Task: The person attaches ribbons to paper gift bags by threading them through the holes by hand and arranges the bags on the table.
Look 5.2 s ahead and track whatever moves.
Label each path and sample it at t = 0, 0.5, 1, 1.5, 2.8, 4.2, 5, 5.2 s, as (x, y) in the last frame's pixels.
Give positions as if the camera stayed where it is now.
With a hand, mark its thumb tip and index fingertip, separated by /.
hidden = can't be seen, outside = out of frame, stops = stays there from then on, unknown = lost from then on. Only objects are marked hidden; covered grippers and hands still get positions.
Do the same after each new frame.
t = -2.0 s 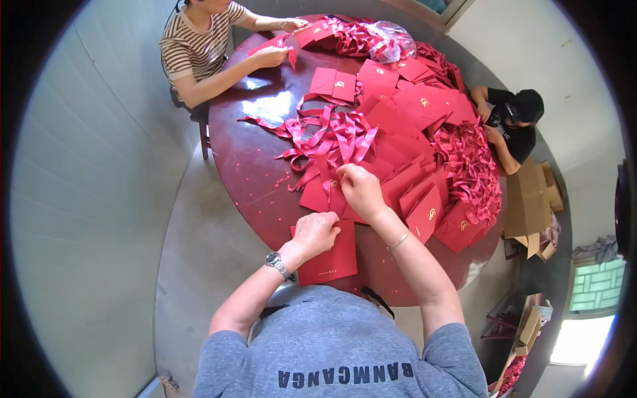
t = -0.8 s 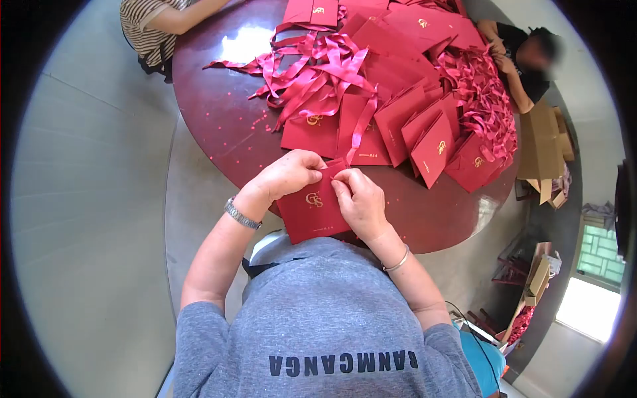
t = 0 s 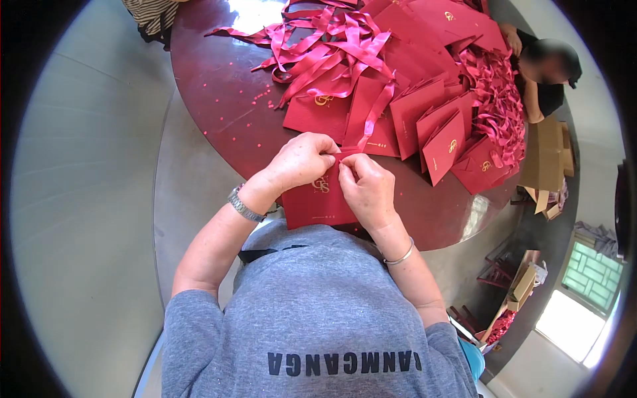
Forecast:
pink satin ribbon: (376, 111) (379, 113) (377, 114) (378, 116) (380, 117) (355, 184) (345, 199) (330, 194)
left hand: (331, 160)/(332, 157) (331, 159)/(334, 155) (326, 164)/(329, 159) (323, 168)/(333, 163) (329, 162)/(327, 166) (279, 160)/(272, 157) (282, 179)/(280, 172) (288, 175)/(288, 173)
right hand: (343, 165)/(346, 165) (345, 159)/(347, 160) (344, 161)/(346, 151) (333, 173)/(340, 161) (327, 181)/(340, 166) (383, 225)/(382, 202) (358, 211)/(358, 196) (317, 194)/(315, 190)

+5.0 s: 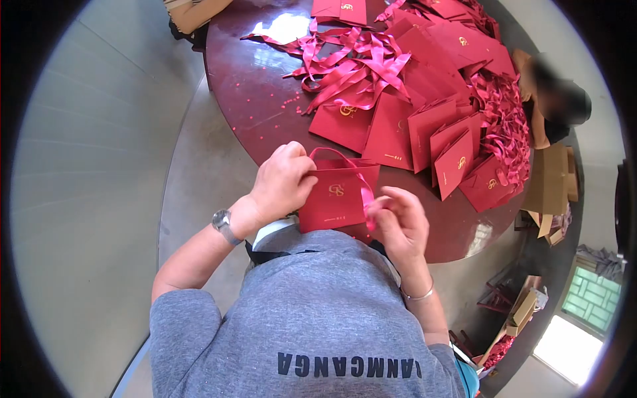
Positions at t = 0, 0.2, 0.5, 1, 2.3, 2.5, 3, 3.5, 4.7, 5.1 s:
red paper gift bag with gold logo: (337, 195) (332, 195) (327, 195) (323, 193) (324, 194) (319, 199) (349, 184) (344, 191) (342, 195) (341, 189)
pink satin ribbon: (366, 197) (351, 194) (354, 174) (352, 170) (340, 168) (355, 165) (362, 159) (366, 166) (366, 167) (364, 157)
left hand: (306, 177)/(305, 170) (311, 175)/(311, 173) (313, 168)/(319, 166) (310, 171)/(315, 172) (313, 169)/(316, 162) (312, 169)/(318, 161) (317, 168)/(323, 170) (321, 180)/(329, 180) (325, 186)/(329, 183) (324, 180)/(326, 171)
right hand: (377, 209)/(378, 195) (338, 194)/(336, 190) (328, 181)/(331, 179) (326, 177)/(329, 177) (322, 172)/(320, 175) (323, 173)/(327, 177) (331, 181)/(334, 179) (341, 188)/(340, 186) (338, 188)/(339, 185) (340, 180)/(344, 180)

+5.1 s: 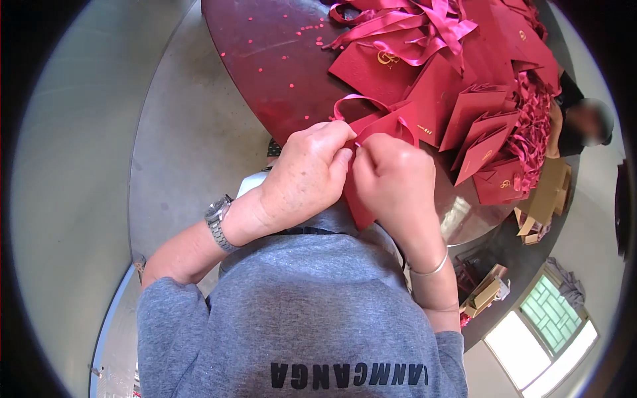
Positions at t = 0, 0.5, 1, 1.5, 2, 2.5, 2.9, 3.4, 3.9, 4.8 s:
red paper gift bag with gold logo: (366, 164) (387, 212) (401, 223) (398, 216) (401, 202) (383, 180) (385, 184) (387, 179) (398, 134) (368, 124)
pink satin ribbon: (406, 129) (396, 157) (412, 175) (468, 183) (475, 172) (428, 143) (443, 149) (430, 169) (404, 143) (329, 105)
left hand: (347, 148)/(351, 136) (369, 173)/(374, 171) (389, 203)/(395, 190) (385, 191)/(392, 177) (388, 183)/(401, 160) (380, 164)/(395, 143) (387, 162)/(398, 146) (372, 157)/(361, 160) (347, 118)/(346, 121) (242, 59)/(241, 63)
right hand: (367, 150)/(371, 151) (410, 155)/(406, 148) (409, 178)/(413, 172) (410, 192)/(419, 192) (415, 182)/(422, 182) (389, 153)/(392, 156) (386, 166)/(403, 153) (367, 179)/(383, 172) (345, 199)/(364, 177) (339, 193)/(347, 164)

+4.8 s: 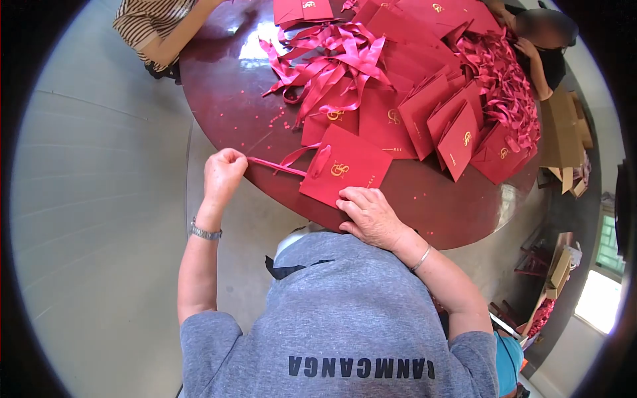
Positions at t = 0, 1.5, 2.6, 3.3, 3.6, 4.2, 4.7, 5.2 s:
red paper gift bag with gold logo: (344, 169) (349, 174) (356, 211) (346, 201) (341, 201) (317, 193) (318, 199) (313, 196)
pink satin ribbon: (315, 167) (320, 173) (293, 150) (285, 164) (282, 170) (258, 166) (267, 168) (262, 163)
pink satin ribbon: hidden hidden hidden hidden (331, 111) (365, 113) (364, 125) (360, 124)
left hand: (241, 158)/(242, 161) (299, 217)/(302, 201) (325, 217)/(327, 194) (327, 183)/(319, 181) (330, 181)/(323, 180) (303, 170)/(307, 168) (312, 168)/(316, 169) (307, 165)/(313, 165)
right hand: (345, 229)/(340, 205) (347, 223)/(326, 205) (388, 203)/(377, 188) (371, 182)/(360, 172) (350, 127)/(338, 113) (332, 177)/(331, 171) (331, 172)/(334, 168) (326, 170)/(329, 167)

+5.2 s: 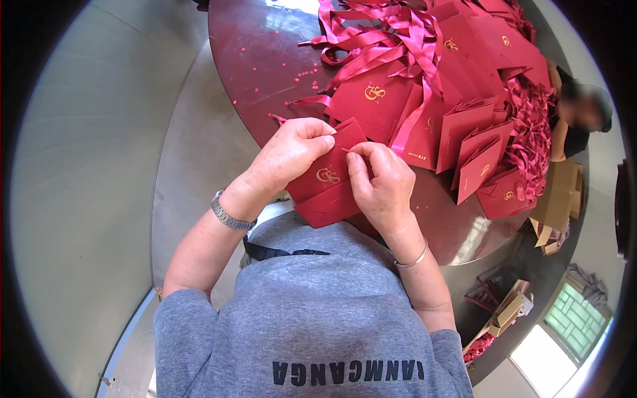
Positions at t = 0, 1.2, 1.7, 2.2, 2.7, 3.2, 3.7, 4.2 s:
red paper gift bag with gold logo: (326, 177) (330, 188) (333, 192) (320, 180) (321, 179) (327, 184) (320, 186) (320, 185)
pink satin ribbon: (279, 119) (289, 132) (294, 132) (291, 130) (289, 128) (286, 127) hidden hidden
pink satin ribbon: (411, 119) (404, 113) (405, 115) (402, 109) (397, 108) (403, 110) (401, 113) (409, 110)
left hand: (332, 140)/(338, 142) (326, 151)/(330, 141) (328, 157)/(334, 145) (318, 146)/(323, 147) (321, 141)/(322, 136) (326, 143)/(329, 134) (318, 149)/(323, 137) (326, 147)/(331, 148)
right hand: (353, 154)/(358, 151) (344, 148)/(347, 150) (343, 155)/(350, 153) (345, 155)/(346, 153) (340, 147)/(344, 145) (345, 145)/(349, 142) (333, 144)/(339, 143) (342, 163)/(343, 132)

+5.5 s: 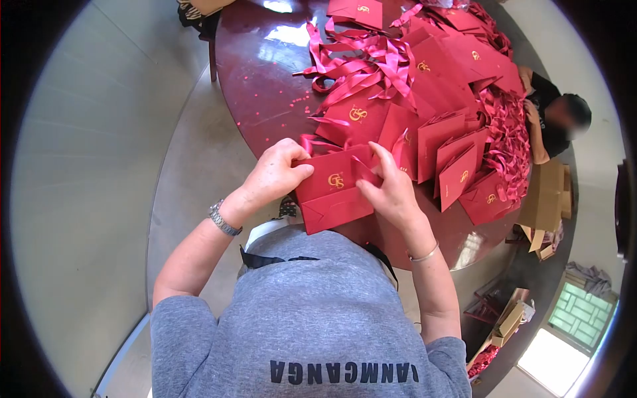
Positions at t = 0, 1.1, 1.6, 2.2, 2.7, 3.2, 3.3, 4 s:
red paper gift bag with gold logo: (336, 188) (330, 190) (334, 202) (330, 197) (325, 196) (327, 194) (327, 193) (347, 185)
pink satin ribbon: (308, 142) (299, 144) (311, 148) (307, 143) (307, 144) (312, 142) (314, 141) (317, 129)
pink satin ribbon: (390, 159) (382, 208) (349, 187) (345, 172) (346, 168) (342, 164) (342, 162) (335, 147)
left hand: (308, 172)/(306, 163) (300, 172)/(297, 167) (315, 179)/(316, 172) (313, 176)/(313, 170) (312, 173)/(316, 170) (313, 173)/(315, 167) (315, 174)/(317, 165) (310, 168)/(317, 158)
right hand: (365, 183)/(372, 151) (399, 259)/(398, 242) (342, 189)/(337, 186) (332, 179)/(334, 174) (322, 181)/(328, 178) (324, 172)/(328, 172) (325, 172)/(329, 170) (320, 164)/(325, 153)

